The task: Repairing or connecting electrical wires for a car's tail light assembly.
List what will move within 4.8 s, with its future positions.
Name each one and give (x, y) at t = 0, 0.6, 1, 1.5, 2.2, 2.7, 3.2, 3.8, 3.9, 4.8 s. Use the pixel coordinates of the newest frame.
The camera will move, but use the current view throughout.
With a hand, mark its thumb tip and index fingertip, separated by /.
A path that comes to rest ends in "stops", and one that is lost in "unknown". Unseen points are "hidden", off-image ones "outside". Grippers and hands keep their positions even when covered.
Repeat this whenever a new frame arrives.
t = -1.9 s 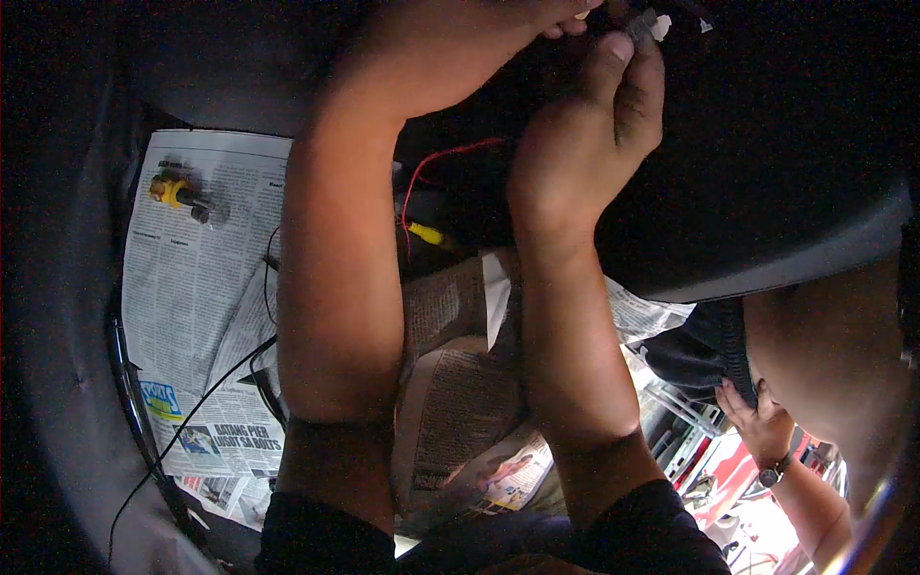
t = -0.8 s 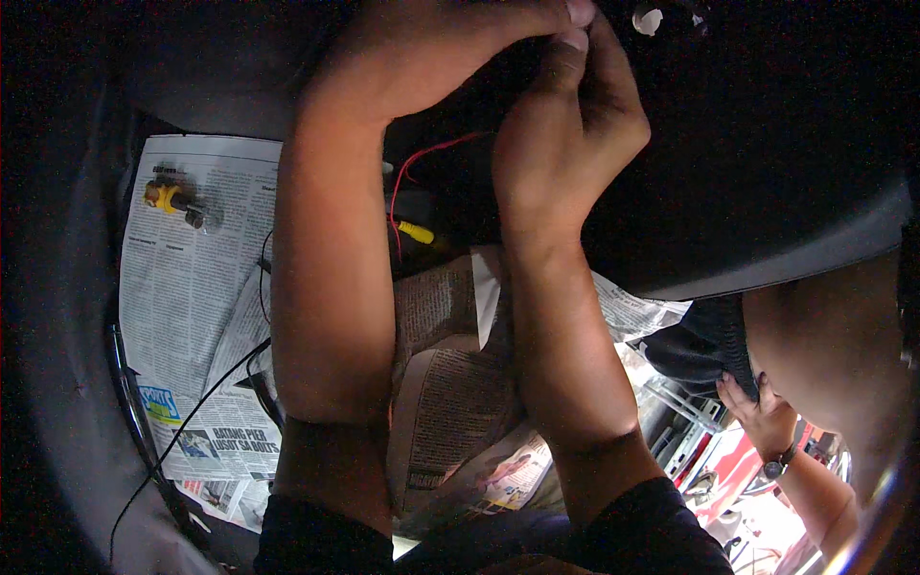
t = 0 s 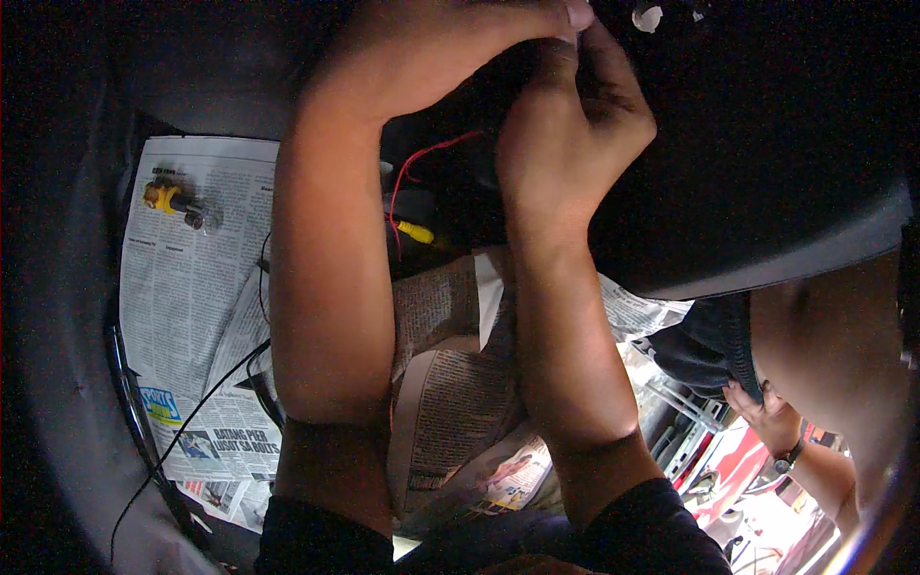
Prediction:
slim metal utility knife: (578, 39) (569, 11) (570, 7) (569, 9) (587, 17) hidden hidden (560, 30) (579, 20) (554, 24)
left hand: (604, 14)/outside outside outside outside outside (592, 12)/outside (583, 17)/outside (581, 8)/outside outside outside
right hand: (577, 12)/outside (585, 13)/outside (573, 9)/outside outside (591, 26)/outside (570, 24)/outside (565, 21)/outside (567, 17)/outside (581, 23)/outside (559, 6)/outside

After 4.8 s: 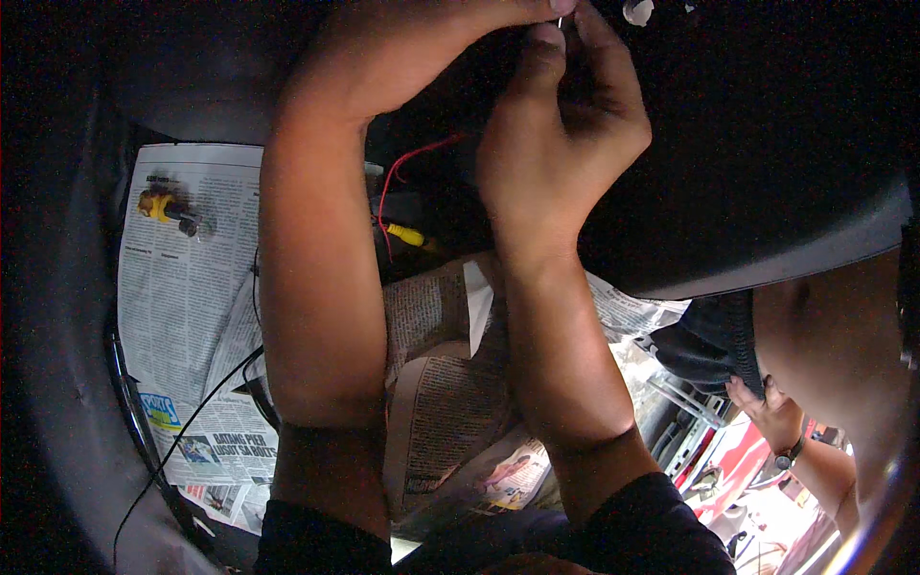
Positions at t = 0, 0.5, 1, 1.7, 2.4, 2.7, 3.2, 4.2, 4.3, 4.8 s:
slim metal utility knife: (559, 23) (589, 18) (583, 20) (609, 24) (598, 42) (559, 65) (560, 6) (569, 8) (571, 10) (516, 84)
left hand: outside outside outside outside outside (563, 0)/outside outside outside stops
right hand: (565, 5)/outside (596, 21)/outside (594, 24)/outside (584, 36)/(558, 20) (563, 10)/outside (597, 20)/outside (574, 16)/outside (587, 20)/(564, 0) (582, 23)/(562, 1) (558, 20)/outside

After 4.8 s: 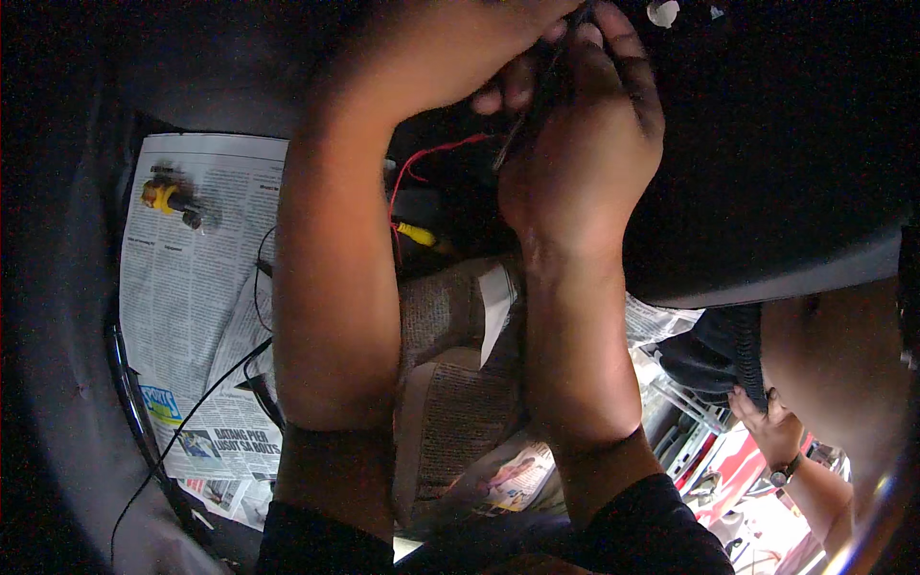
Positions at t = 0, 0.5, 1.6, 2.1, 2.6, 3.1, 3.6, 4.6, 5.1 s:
slim metal utility knife: (540, 89) (532, 94) (528, 175) (551, 177) (553, 180) (547, 87) (567, 66) (534, 122) (520, 122)
right hand: (587, 26)/outside (581, 16)/outside (598, 23)/outside (590, 16)/outside (601, 31)/outside (569, 24)/outside (581, 25)/outside (571, 12)/outside (582, 16)/outside

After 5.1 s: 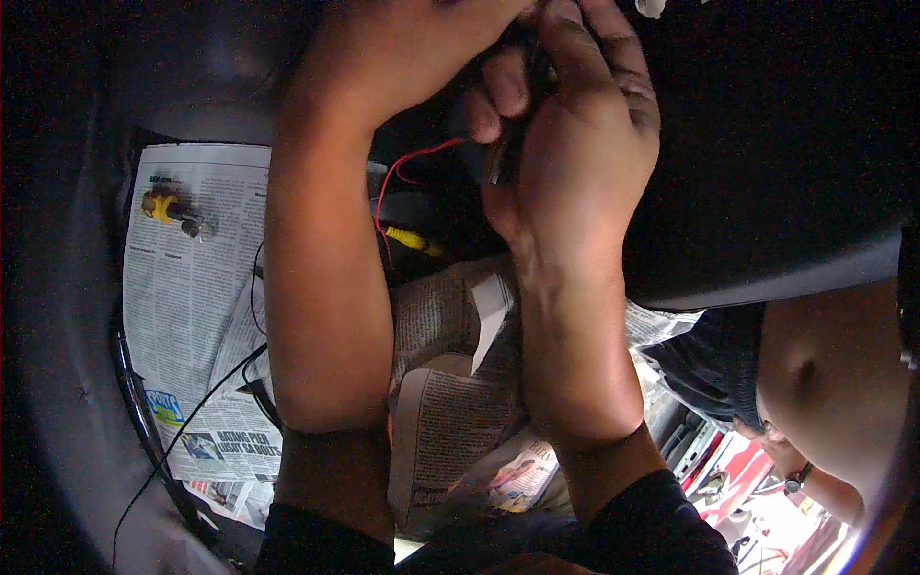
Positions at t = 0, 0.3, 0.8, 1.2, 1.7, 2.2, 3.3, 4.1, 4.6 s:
slim metal utility knife: (517, 126) (525, 126) (530, 96) (545, 90) (560, 85) (591, 13) (599, 6) (605, 5) hidden
left hand: outside outside outside outside outside (568, 16)/outside outside stops
right hand: (578, 17)/outside (569, 16)/outside (607, 13)/outside (595, 5)/outside (596, 21)/(576, 2) (584, 11)/outside outside outside outside

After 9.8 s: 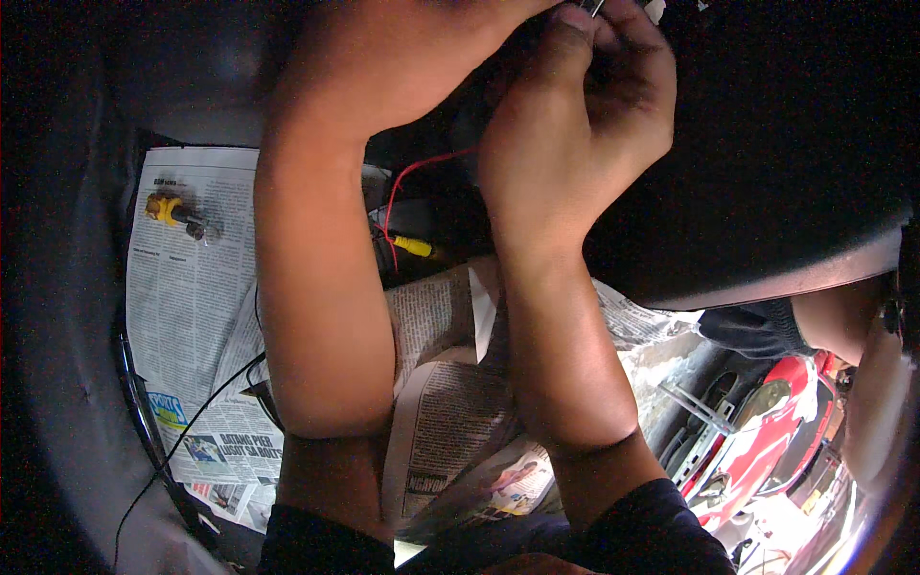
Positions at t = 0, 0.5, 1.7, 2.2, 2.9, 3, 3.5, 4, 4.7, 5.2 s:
slim metal utility knife: (591, 7) (599, 10) (572, 7) (570, 4) (575, 13) (570, 10) (570, 18) (553, 26) (575, 12) (548, 100)
right hand: outside outside (592, 3)/outside (588, 7)/outside (596, 28)/outside (591, 25)/outside (591, 35)/(586, 7) (586, 34)/(579, 12) (568, 43)/(563, 20) outside

